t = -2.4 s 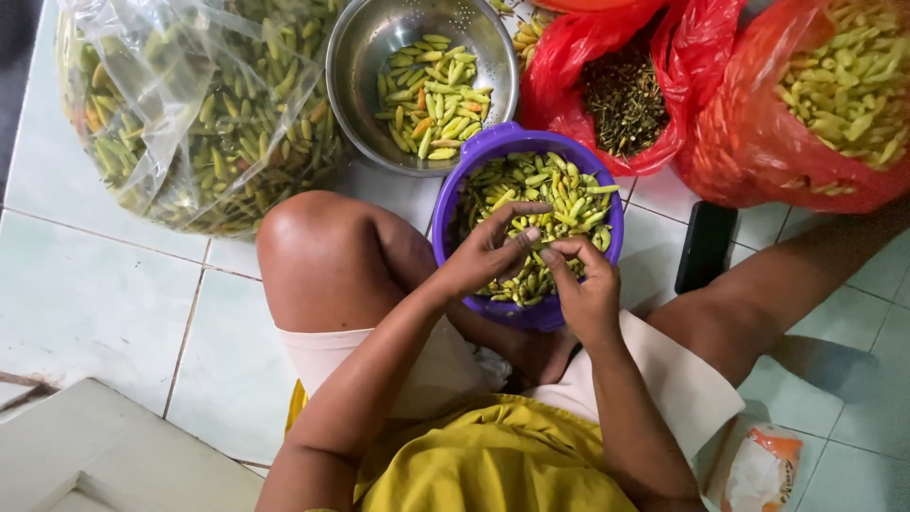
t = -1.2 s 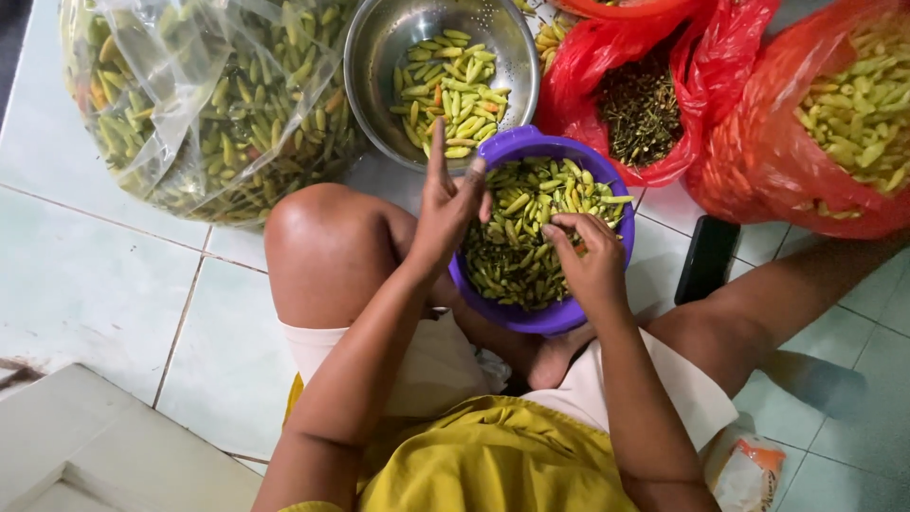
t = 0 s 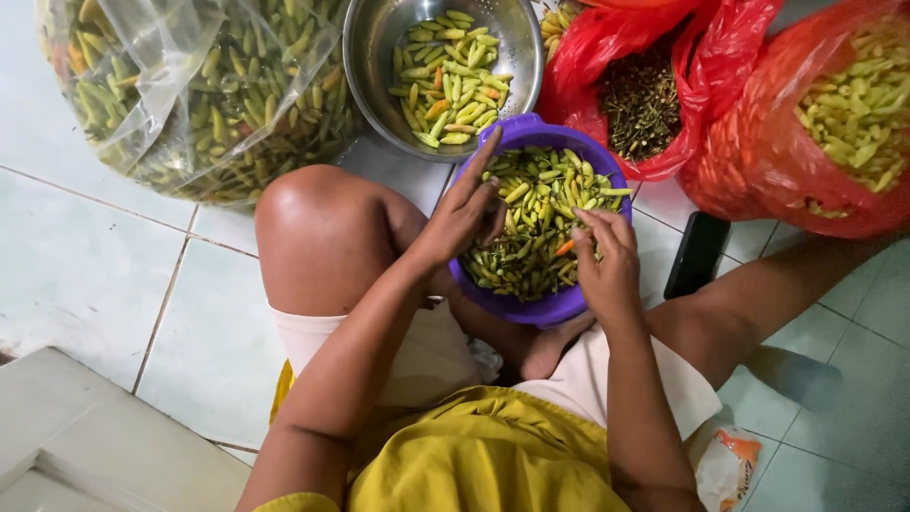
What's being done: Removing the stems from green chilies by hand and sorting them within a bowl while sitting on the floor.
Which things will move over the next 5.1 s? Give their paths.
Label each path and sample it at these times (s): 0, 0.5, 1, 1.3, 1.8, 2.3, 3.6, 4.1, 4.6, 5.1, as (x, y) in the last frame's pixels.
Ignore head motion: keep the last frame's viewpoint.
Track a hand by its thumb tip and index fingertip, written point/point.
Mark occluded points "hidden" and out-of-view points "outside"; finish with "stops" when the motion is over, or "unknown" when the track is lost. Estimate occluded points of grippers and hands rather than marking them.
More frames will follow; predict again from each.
small green chili: hidden hidden (554, 221) (559, 229) (514, 183) hidden hidden hidden hidden hidden
plump pale green chili: hidden hidden hidden hidden hidden hidden hidden (554, 209) (537, 224) (533, 211)
left hand: (490, 182)/(499, 131) (476, 158)/(450, 103) (544, 228)/(556, 206) (547, 228)/(559, 207) (501, 197)/(514, 165) (443, 152)/(436, 110) (449, 155)/(451, 116) (539, 221)/(546, 201) (513, 229)/(529, 201) (513, 218)/(522, 199)
right hand: (575, 230)/(570, 215) (545, 227)/(548, 216) (570, 219)/(575, 215) (572, 228)/(571, 226) (561, 209)/(565, 194) (509, 170)/(512, 165) (527, 184)/(530, 169) (575, 206)/(580, 204) (570, 225)/(571, 231) (551, 261)/(556, 250)

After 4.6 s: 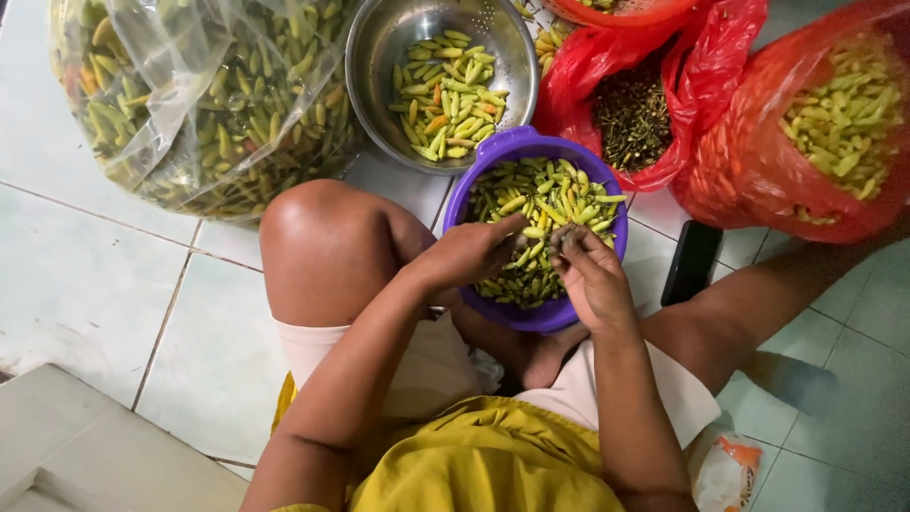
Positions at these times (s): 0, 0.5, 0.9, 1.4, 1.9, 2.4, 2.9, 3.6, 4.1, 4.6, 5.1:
plump pale green chili: (533, 233) (529, 221) (531, 217) (540, 219) (502, 175) hidden hidden hidden hidden hidden hidden
small green chili: hidden hidden hidden hidden hidden hidden (516, 194) (496, 187) hidden hidden hidden
small green chili: hidden hidden hidden hidden hidden hidden hidden hidden (541, 195) (533, 207) (519, 201)
left hand: (510, 238)/(524, 211) (509, 228)/(517, 209) (511, 227)/(519, 204) (524, 229)/(529, 205) (497, 188)/(499, 191) (455, 149)/(463, 125) (514, 199)/(517, 193) (499, 190)/(500, 181) (474, 173)/(483, 157) (521, 210)/(530, 196) (524, 209)/(528, 202)
right hand: (565, 235)/(566, 241) (547, 269)/(551, 258) (544, 247)/(547, 239) (550, 234)/(547, 237) (562, 218)/(552, 210) (569, 182)/(570, 169) (528, 197)/(533, 188) (553, 196)/(553, 177) (553, 208)/(559, 200) (550, 222)/(554, 216) (549, 242)/(546, 235)

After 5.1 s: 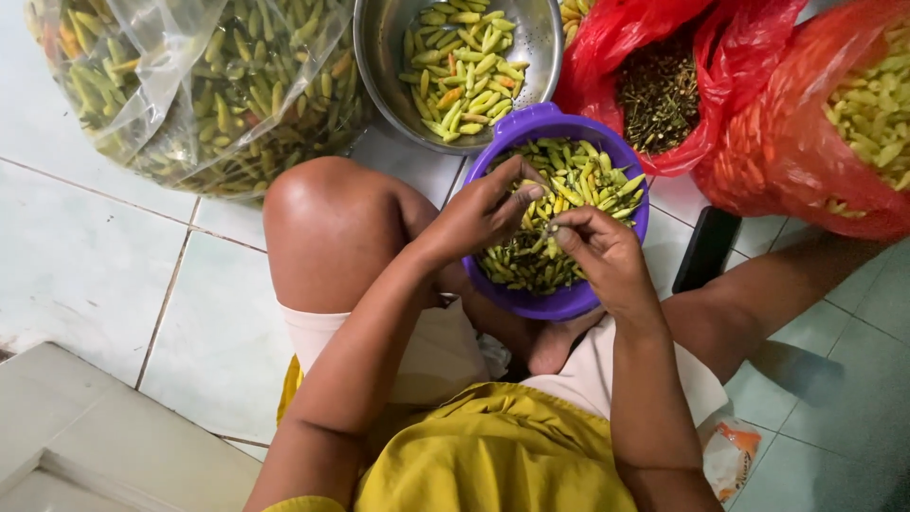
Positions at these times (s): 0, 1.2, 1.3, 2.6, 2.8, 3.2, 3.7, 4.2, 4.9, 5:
black smartphone: (707, 249) (707, 249) (707, 249) (707, 249) (707, 249) (707, 249) (692, 253) (697, 218) (719, 190) (723, 188)
small green chili: hidden hidden hidden (542, 189) (531, 198) (501, 141) (498, 142) (507, 152) (512, 151) (516, 148)
left hand: (538, 195)/(540, 188) (517, 166)/(526, 172) (504, 160)/(516, 170) (533, 197)/(531, 195) (528, 205)/(525, 196) (496, 150)/(505, 143) (494, 150)/(499, 146) (501, 156)/(502, 154) (505, 165)/(501, 151) (508, 162)/(502, 147)
right hand: (561, 230)/(557, 222) (555, 192)/(553, 181) (556, 179)/(552, 166) (550, 195)/(558, 188) (553, 201)/(554, 199) (585, 232)/(596, 222) (671, 232)/(721, 217) (675, 198)/(761, 209) (691, 205)/(765, 227) (663, 207)/(721, 195)

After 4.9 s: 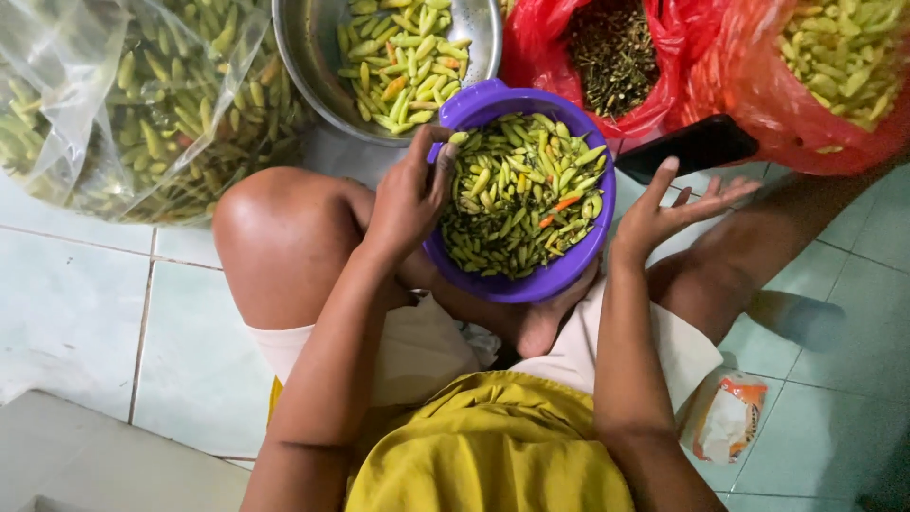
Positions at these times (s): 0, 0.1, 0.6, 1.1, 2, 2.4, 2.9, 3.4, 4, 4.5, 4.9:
small green chili: (458, 138) (461, 134) (416, 117) (415, 111) hidden hidden hidden hidden hidden hidden hidden
curved light green chili: hidden hidden hidden hidden (539, 187) (506, 175) (474, 145) (447, 135) hidden hidden hidden
long yellow-green chili: hidden hidden hidden hidden hidden hidden hidden hidden (514, 156) (493, 179) (502, 182)
left hand: (452, 154)/(447, 139) (454, 150)/(448, 135) (415, 120)/(415, 105) (412, 123)/(419, 102) (422, 123)/(412, 78) (503, 186)/(510, 165) (472, 150)/(485, 132) (442, 135)/(456, 121) (475, 166)/(484, 163) (494, 201)/(489, 181) (494, 214)/(494, 169)
right hand: (667, 166)/(748, 180) (634, 172)/(693, 153) (536, 183)/(548, 147) (512, 238)/(512, 201) (548, 205)/(548, 171) (519, 190)/(528, 185) (599, 148)/(603, 131) (527, 156)/(534, 135) (547, 151)/(563, 129) (505, 172)/(509, 153) (514, 177)/(510, 169)

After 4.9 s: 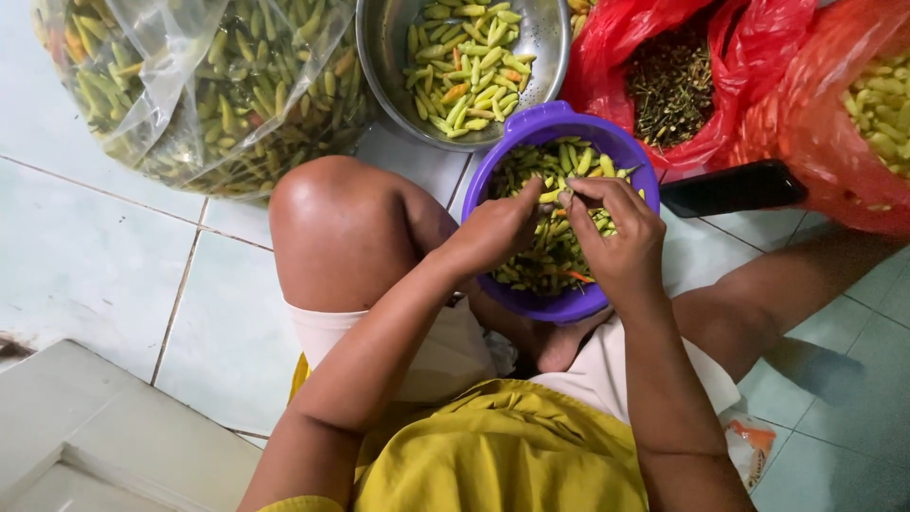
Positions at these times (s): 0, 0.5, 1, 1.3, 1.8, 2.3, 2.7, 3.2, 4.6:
long yellow-green chili: (552, 196) (561, 203) (564, 199) (575, 136) hidden hidden hidden hidden hidden
light green chili: hidden hidden hidden hidden hidden hidden (557, 188) (553, 182) (525, 146)
left hand: (534, 227)/(538, 184) (531, 227)/(546, 183) (527, 233)/(545, 190) (541, 202)/(532, 189) (517, 153)/(527, 153) (514, 148)/(516, 97) (541, 189)/(553, 171) (546, 182)/(544, 167) (509, 140)/(534, 134)
right hand: (572, 192)/(570, 184) (584, 193)/(580, 187) (580, 197)/(595, 159) (584, 148)/(595, 115) (523, 163)/(521, 124) (548, 201)/(542, 184) (562, 203)/(562, 189) (564, 200)/(574, 194) (528, 229)/(532, 217)

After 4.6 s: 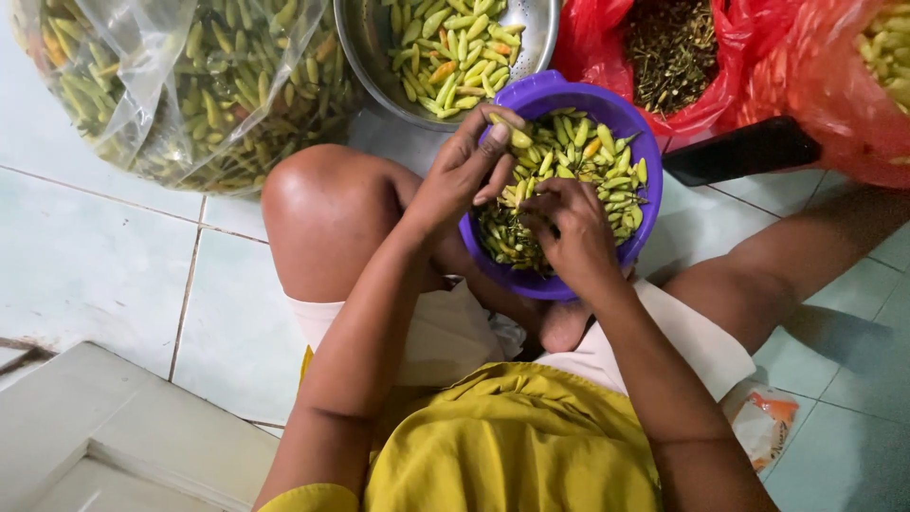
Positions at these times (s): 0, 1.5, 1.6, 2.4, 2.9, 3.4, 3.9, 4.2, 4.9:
slender green chili: hidden (540, 153) (540, 154) (514, 149) (521, 164) (531, 176) hidden hidden hidden
plump pale green chili: hidden hidden hidden hidden hidden (583, 174) (543, 182) stops
left hand: (494, 127)/(521, 119) (546, 152)/(552, 149) (546, 152)/(551, 152) (534, 150)/(528, 155) (542, 167)/(538, 168) (553, 189)/(545, 185) (557, 195)/(546, 192) (553, 197)/(560, 184) (546, 198)/(560, 172)
right hand: (527, 217)/(529, 203) (576, 156)/(577, 158) (581, 154)/(580, 159) (569, 216)/(561, 201) (592, 191)/(600, 178) (608, 182)/(613, 168) (567, 183)/(559, 173) (569, 183)/(571, 174) (587, 176)/(579, 172)

